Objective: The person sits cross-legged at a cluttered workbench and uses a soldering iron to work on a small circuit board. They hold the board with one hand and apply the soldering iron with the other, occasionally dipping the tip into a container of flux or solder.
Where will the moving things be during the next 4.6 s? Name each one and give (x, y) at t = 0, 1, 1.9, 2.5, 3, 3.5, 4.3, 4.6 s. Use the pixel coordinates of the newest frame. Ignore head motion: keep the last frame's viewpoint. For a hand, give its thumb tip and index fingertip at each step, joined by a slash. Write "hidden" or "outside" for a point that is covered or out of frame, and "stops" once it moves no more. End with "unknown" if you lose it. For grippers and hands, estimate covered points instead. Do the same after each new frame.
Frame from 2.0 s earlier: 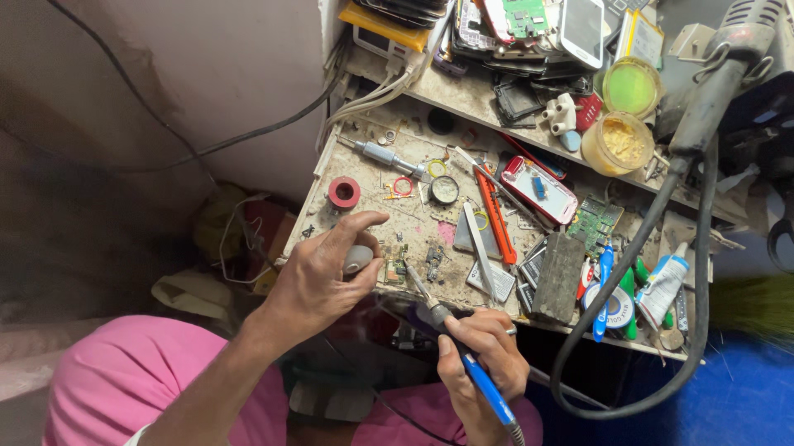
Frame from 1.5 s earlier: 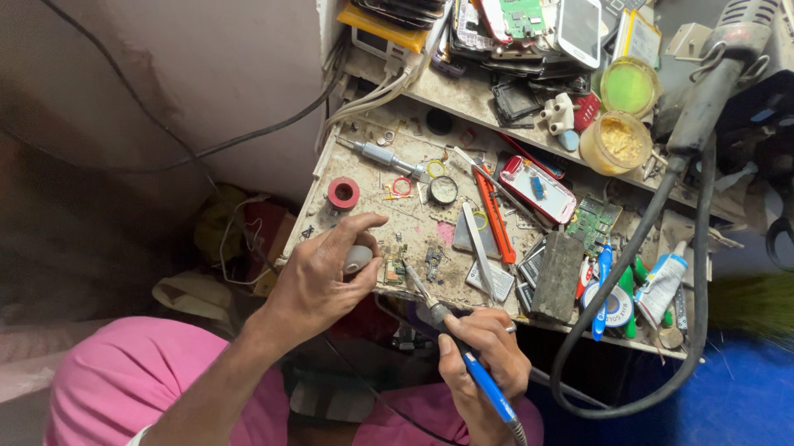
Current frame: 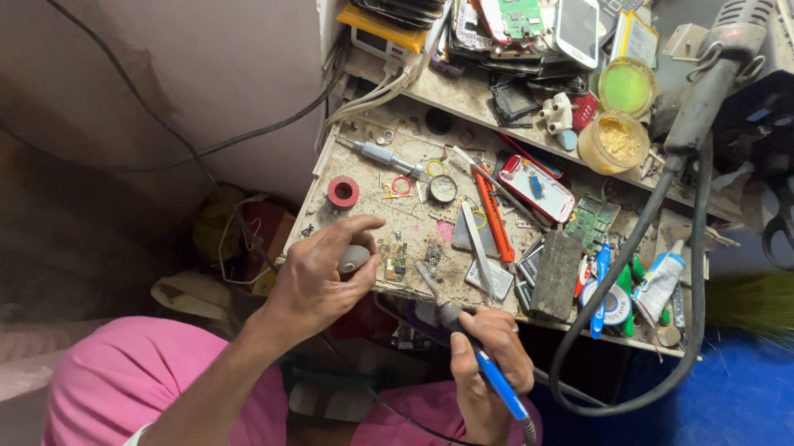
blue-handled soldering iron: (481, 358) (470, 353) (470, 351) (475, 353) (469, 349) (462, 350) stops
right hand: (455, 337)/(466, 318) (443, 328)/(454, 311) (446, 323)/(456, 308) (452, 328)/(461, 308) (446, 326)/(454, 311) (439, 326)/(448, 310) stops

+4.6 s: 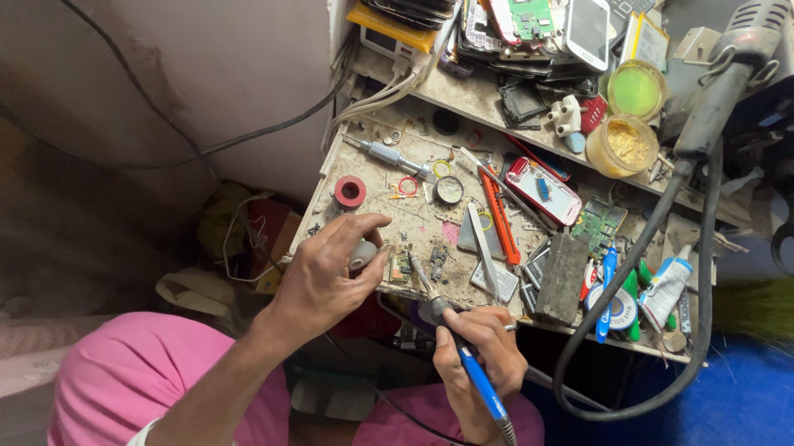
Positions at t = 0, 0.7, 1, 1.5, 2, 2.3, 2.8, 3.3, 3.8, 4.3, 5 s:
blue-handled soldering iron: (464, 353) (464, 354) (463, 354) (479, 357) (469, 354) (462, 353) (461, 353) (461, 357) (461, 358) (480, 358) (469, 355)
left hand: (388, 255)/(387, 220) (387, 257)/(389, 220) (386, 257)/(386, 212) (382, 256)/(380, 204) (385, 256)/(385, 207) (385, 254)/(385, 211) (384, 256)/(387, 215) (383, 261)/(384, 218) (383, 261)/(386, 220) (382, 258)/(384, 217) (382, 257)/(383, 210)
right hand: (441, 331)/(450, 313) (440, 331)/(450, 315) (440, 330)/(451, 314) (456, 334)/(463, 315) (445, 328)/(453, 312) (439, 331)/(451, 313) (438, 329)/(450, 314) (438, 332)/(449, 317) (439, 333)/(449, 319) (457, 335)/(467, 316) (446, 330)/(456, 315)

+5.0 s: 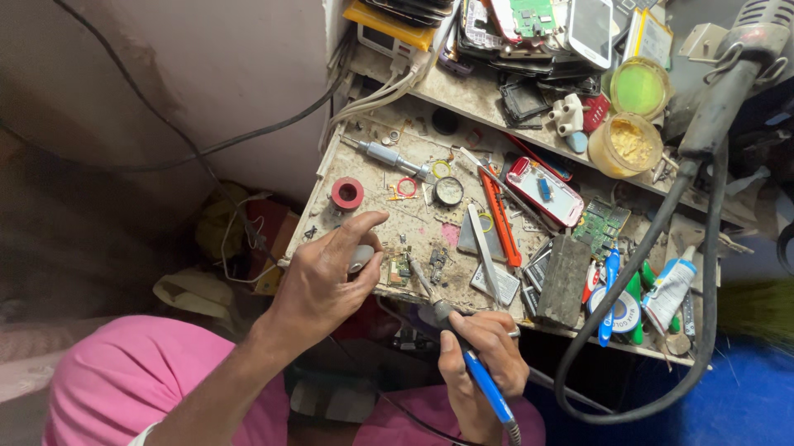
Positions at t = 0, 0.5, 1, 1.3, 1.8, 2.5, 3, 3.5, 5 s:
blue-handled soldering iron: (470, 357) (470, 355) (472, 355) (472, 355) (484, 358) (486, 360) (483, 362) stops
left hand: (381, 258)/(382, 211) (381, 255)/(383, 213) (382, 256)/(380, 207) (381, 257)/(379, 206) (376, 253)/(374, 205) (383, 264)/(385, 215) (377, 266)/(386, 216) (386, 266)/(388, 222) (387, 269)/(392, 229)

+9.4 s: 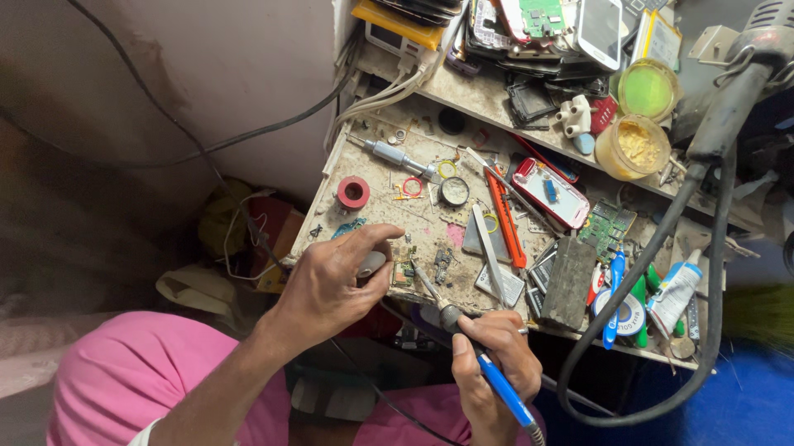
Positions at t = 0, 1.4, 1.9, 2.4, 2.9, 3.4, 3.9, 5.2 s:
blue-handled soldering iron: (484, 362) hidden hidden (453, 279) (493, 356) (506, 367) (498, 366) (488, 367)
small gray round-topped tool: (371, 263) (376, 214) (370, 231) (372, 236) (377, 260) stops
left hand: (392, 268)/(397, 231) (390, 212)/(398, 188) (394, 251)/(401, 205) (409, 251)/(419, 212) (399, 267)/(407, 231) stops

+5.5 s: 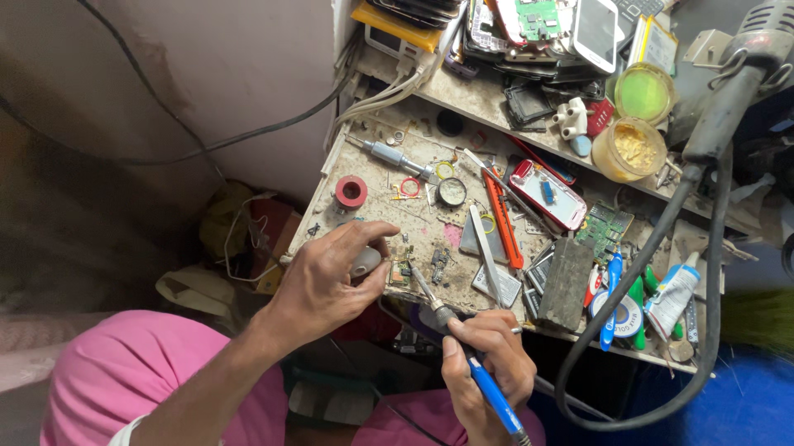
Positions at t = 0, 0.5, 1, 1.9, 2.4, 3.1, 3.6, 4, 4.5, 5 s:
blue-handled soldering iron: (474, 363) (487, 363) (486, 361) (476, 360) (477, 361) (476, 360) (476, 361) (492, 364) (491, 366) (486, 361)
right hand: (448, 341)/(456, 325) (460, 340)/(469, 326) (459, 340)/(468, 327) (453, 337)/(461, 326) (453, 335)/(460, 326) (452, 336)/(459, 325) (452, 337)/(459, 325) (467, 342)/(476, 328) (466, 342)/(476, 329) (461, 338)/(470, 323)

